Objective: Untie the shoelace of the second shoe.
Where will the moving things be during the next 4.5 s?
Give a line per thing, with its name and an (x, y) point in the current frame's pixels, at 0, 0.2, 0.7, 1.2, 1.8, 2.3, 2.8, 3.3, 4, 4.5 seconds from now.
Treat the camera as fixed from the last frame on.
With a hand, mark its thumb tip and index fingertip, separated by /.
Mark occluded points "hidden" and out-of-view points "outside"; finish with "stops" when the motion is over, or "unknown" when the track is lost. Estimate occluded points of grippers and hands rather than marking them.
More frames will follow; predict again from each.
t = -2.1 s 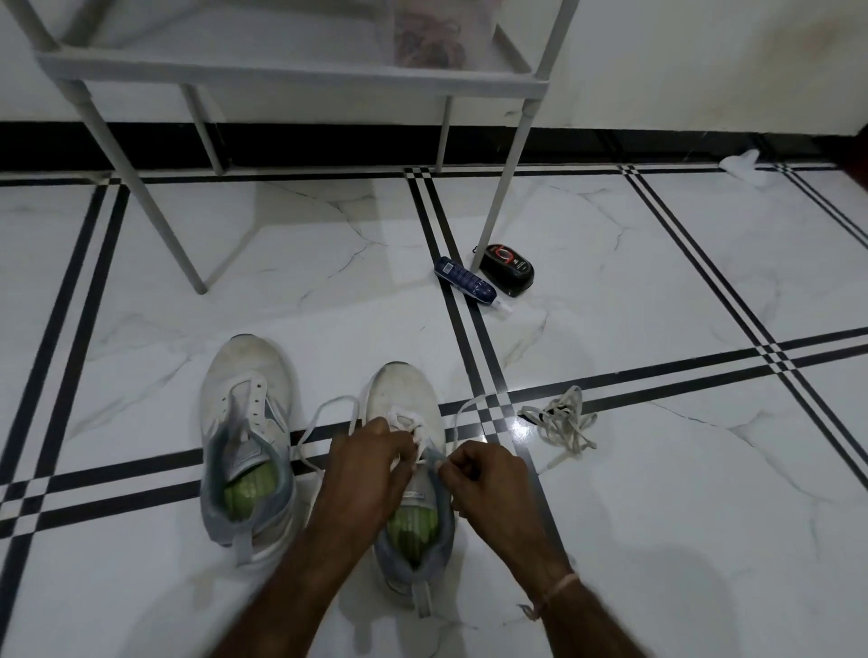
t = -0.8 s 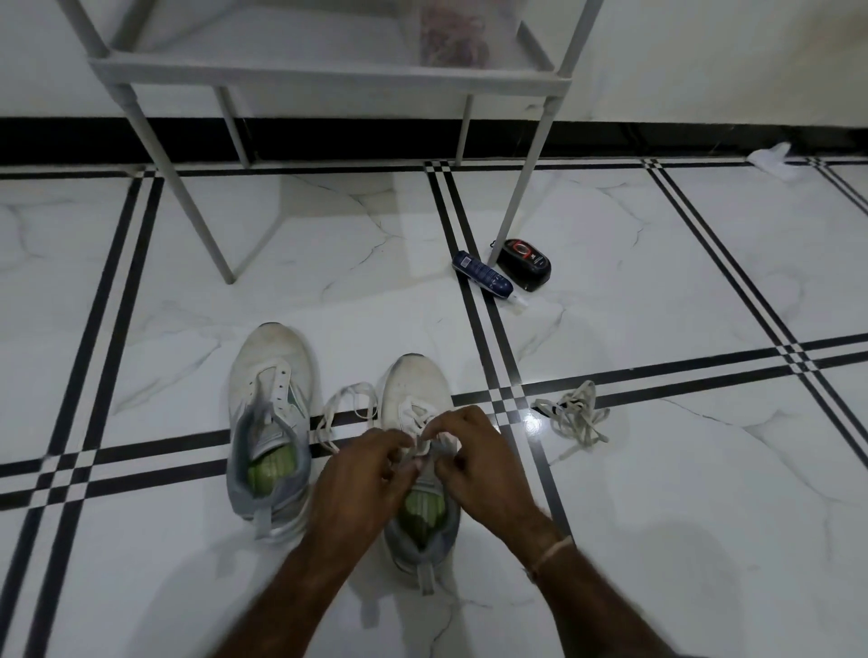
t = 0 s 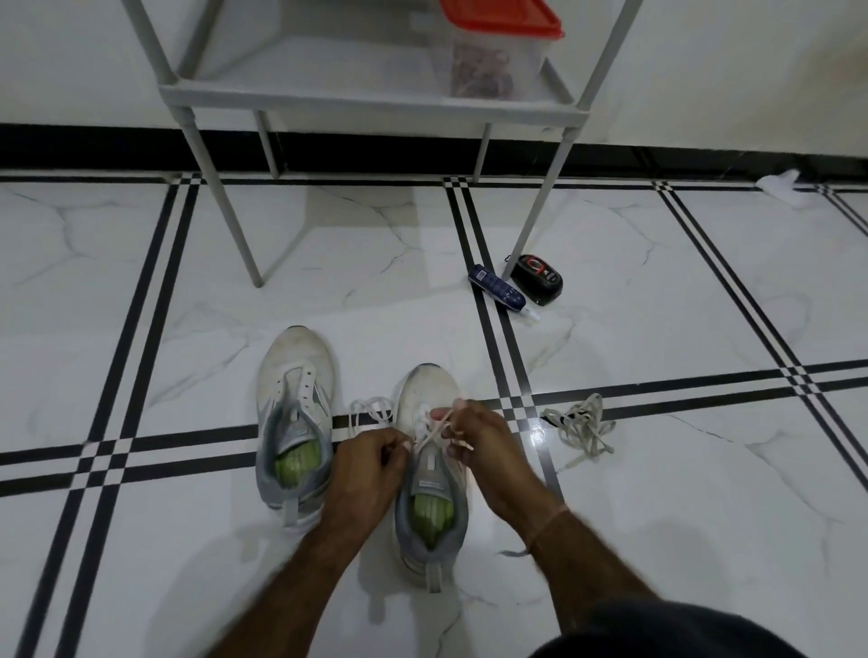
left hand: (406, 444)/(414, 452) (409, 437)/(416, 444) (406, 437)/(417, 445) (411, 433)/(417, 443) (446, 436)/(440, 421) (406, 417)/(412, 420) (407, 393)/(419, 410) (405, 391)/(416, 413) (383, 389)/(388, 410) (417, 405)/(426, 422)
right hand: (450, 410)/(439, 427) (439, 416)/(451, 426) (417, 452)/(424, 452) (491, 387)/(479, 406) (449, 451)/(452, 452) (460, 443)/(462, 457) stops

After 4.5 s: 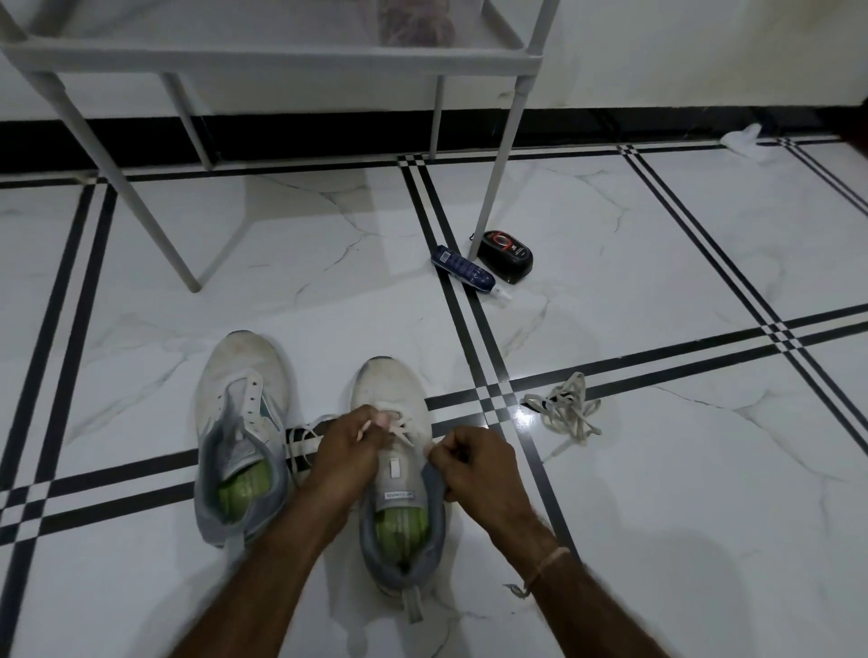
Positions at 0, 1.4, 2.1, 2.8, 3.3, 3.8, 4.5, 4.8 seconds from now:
white and grey sneaker: (399, 478) (412, 495) (416, 498) (414, 500) stops
off-white shoelace: (393, 430) (414, 448) (419, 450) (409, 454) (413, 440) (411, 442) (403, 444) (413, 448)
left hand: (379, 407)/(391, 424) (381, 481)/(380, 482) (383, 485)/(382, 486) (393, 476)/(378, 489) (397, 464)/(409, 430) (414, 446)/(408, 447) (387, 407)/(385, 422) (415, 434)/(410, 449)
right hand: (427, 448)/(437, 467) (460, 395)/(454, 414) (444, 411)/(430, 427) (388, 469)/(400, 473) (423, 437)/(457, 397) (405, 494)/(431, 482) (429, 459)/(450, 476) (421, 456)/(443, 476)

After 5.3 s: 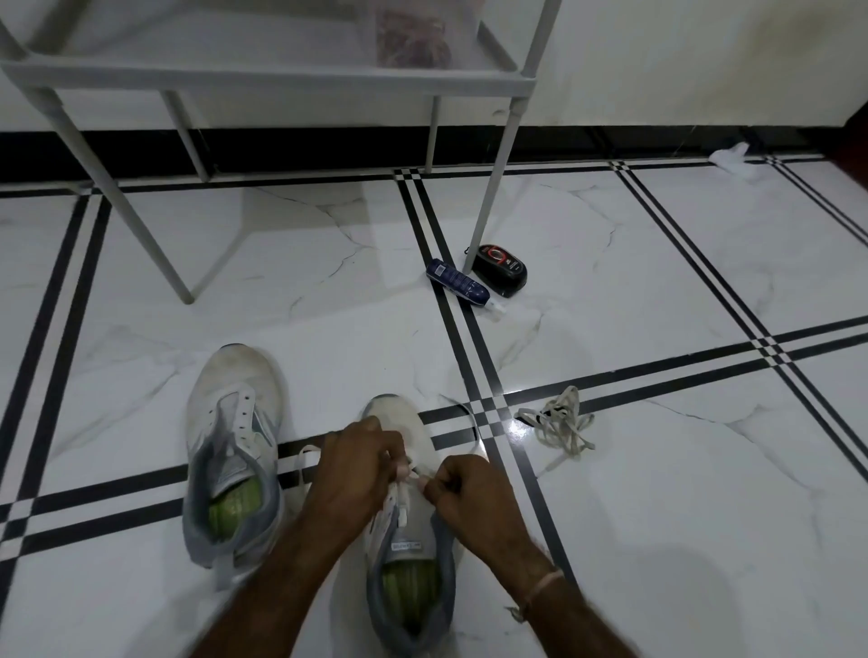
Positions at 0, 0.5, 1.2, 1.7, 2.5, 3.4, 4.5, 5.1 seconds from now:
white and grey sneaker: (407, 522) (405, 522) (408, 517) (401, 516) (405, 517) (406, 519) (400, 533) (406, 543)
off-white shoelace: (407, 472) (402, 471) (366, 465) (380, 467) (384, 460) (430, 448) (395, 470) (394, 472)
left hand: (406, 452)/(408, 463) (394, 446)/(401, 462) (339, 436)/(342, 447) (375, 485)/(380, 485) (377, 493)/(370, 504) (371, 497)/(358, 509) (374, 501)/(377, 494) (393, 490)/(383, 503)
right hand: (419, 475)/(436, 494) (420, 477)/(438, 497) (428, 476)/(443, 490) (400, 452)/(409, 460) (399, 448)/(402, 466) (464, 412)/(453, 425) (398, 469)/(413, 474) (409, 497)/(409, 460)

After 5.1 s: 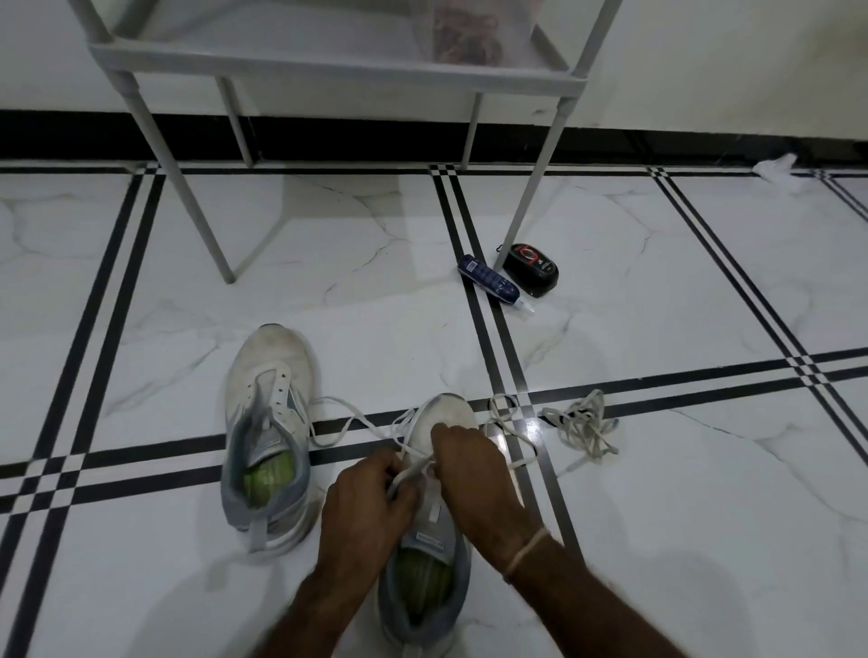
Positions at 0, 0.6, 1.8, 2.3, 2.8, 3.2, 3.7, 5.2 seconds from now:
white and grey sneaker: (429, 526) (431, 518) (429, 511) (436, 514) (430, 509) (429, 509) (427, 513) (419, 505)
off-white shoelace: (418, 459) (429, 443) (439, 453) (441, 453) (458, 453) (502, 437) (444, 456) (476, 437)
left hand: (418, 475)/(409, 487) (408, 482)/(405, 487) (410, 480)/(404, 485) (434, 477)/(420, 458) (452, 503)/(431, 507) (445, 495)/(427, 502) (448, 493)/(432, 494) (434, 488)/(417, 495)
right hand: (431, 484)/(433, 448) (446, 420)/(443, 441) (416, 449)/(426, 465) (445, 380)/(431, 349) (474, 445)/(471, 447) (542, 387)/(522, 411) (450, 463)/(466, 451) (498, 384)/(489, 401)

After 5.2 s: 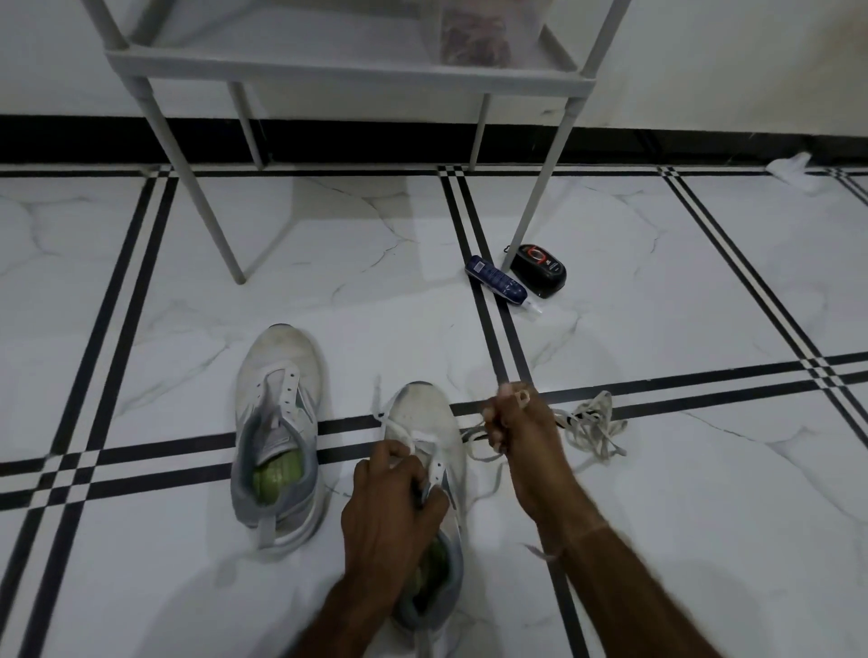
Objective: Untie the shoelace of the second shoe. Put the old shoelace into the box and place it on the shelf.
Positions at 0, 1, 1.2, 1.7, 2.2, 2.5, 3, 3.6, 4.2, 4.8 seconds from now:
white and grey sneaker: (426, 505) (428, 495) (428, 495) (428, 495) (428, 495) (428, 495) (428, 495) (428, 495) (421, 510) (348, 408)
off-white shoelace: (483, 437) (491, 445) (511, 422) (507, 396) (525, 405) (528, 386) (548, 411) (603, 409) (597, 423) (597, 423)
left hand: (441, 488)/(424, 495) (492, 484)/(447, 403) (494, 436)/(503, 448) (496, 347)/(506, 376) (460, 377)/(465, 412) (503, 341)/(510, 390) (552, 391)/(529, 389) (617, 424)/(623, 409) (437, 486)/(399, 463) (279, 422)/(240, 440)
right hand: (505, 385)/(496, 402) (483, 389)/(469, 403) (536, 336)/(506, 358) (484, 370)/(469, 353) (584, 336)/(559, 324) (500, 364)/(493, 376) (577, 372)/(547, 388) (611, 375)/(593, 394) (420, 536)/(436, 480) (354, 423)/(374, 389)

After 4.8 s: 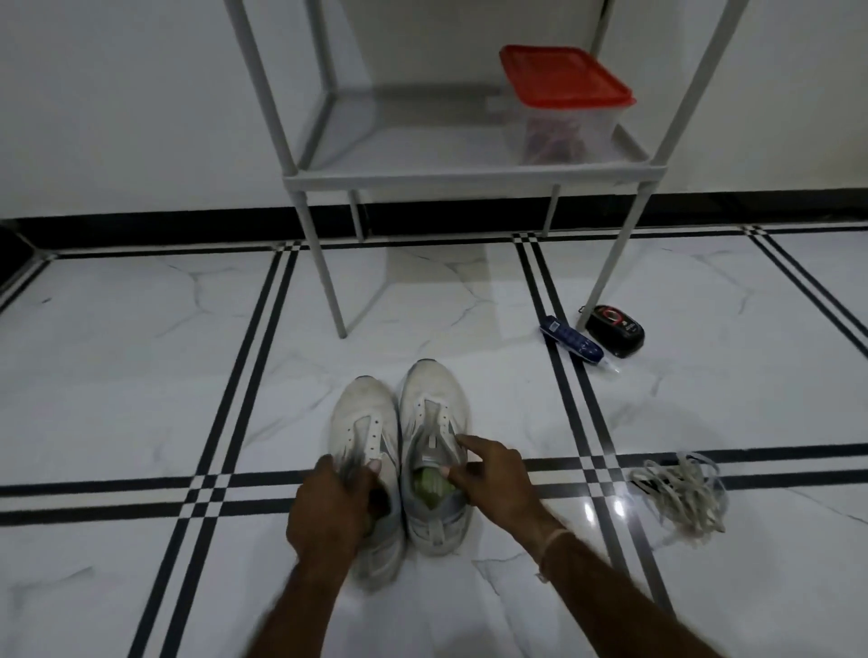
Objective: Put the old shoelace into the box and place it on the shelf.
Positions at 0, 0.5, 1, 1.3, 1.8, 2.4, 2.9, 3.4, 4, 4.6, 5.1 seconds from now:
white and grey sneaker: (434, 454) (412, 459) stops
white and grey sneaker: (366, 472) (343, 477) stops
clear plastic box: (559, 129) (559, 129) (559, 129) (565, 135) (587, 159) (526, 471) (525, 471) (507, 470) (509, 447) stops
red plastic lid: (563, 77) (563, 77) (563, 77) (560, 74) (585, 83) (528, 444) (530, 444) (529, 427) (625, 479) (591, 467) (594, 451)
left hand: (376, 461)/(342, 475) (406, 383)/(367, 364) (568, 74)/(502, 75) (569, 53)/(537, 89) (573, 114)/(521, 118) (521, 485)/(492, 482) (489, 464)/(504, 453) (499, 471)/(507, 459) (476, 486)/(479, 466) (471, 495)/(461, 461) (484, 462)/(481, 414)
right hand: (440, 469)/(456, 438) (439, 419)/(455, 383) (589, 80)/(614, 58) (604, 45)/(602, 86) (644, 127)/(673, 83) (559, 484)/(579, 447) (503, 529)/(524, 469) (515, 481)/(517, 452) (694, 520)/(675, 494) (611, 522)/(645, 518) (504, 483)/(506, 412)

